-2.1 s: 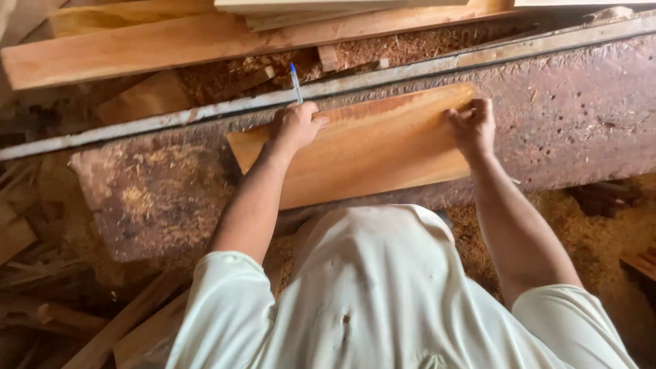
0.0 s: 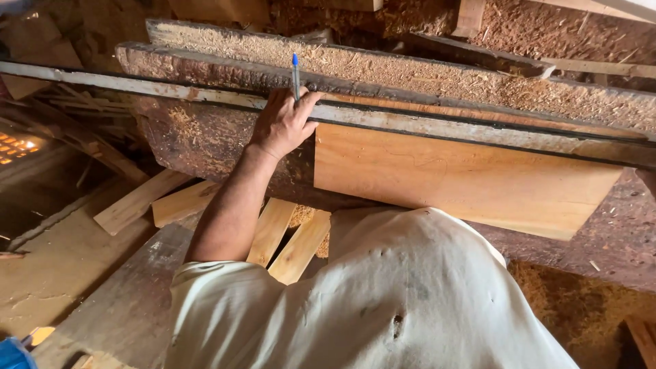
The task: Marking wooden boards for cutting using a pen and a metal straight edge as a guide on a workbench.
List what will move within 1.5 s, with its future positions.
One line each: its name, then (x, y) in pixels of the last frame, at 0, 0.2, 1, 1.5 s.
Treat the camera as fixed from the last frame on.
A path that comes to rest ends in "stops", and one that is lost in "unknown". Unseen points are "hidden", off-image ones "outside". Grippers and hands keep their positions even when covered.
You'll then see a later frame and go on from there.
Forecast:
long metal straight edge: (395, 122) (394, 120) (390, 117) (422, 126)

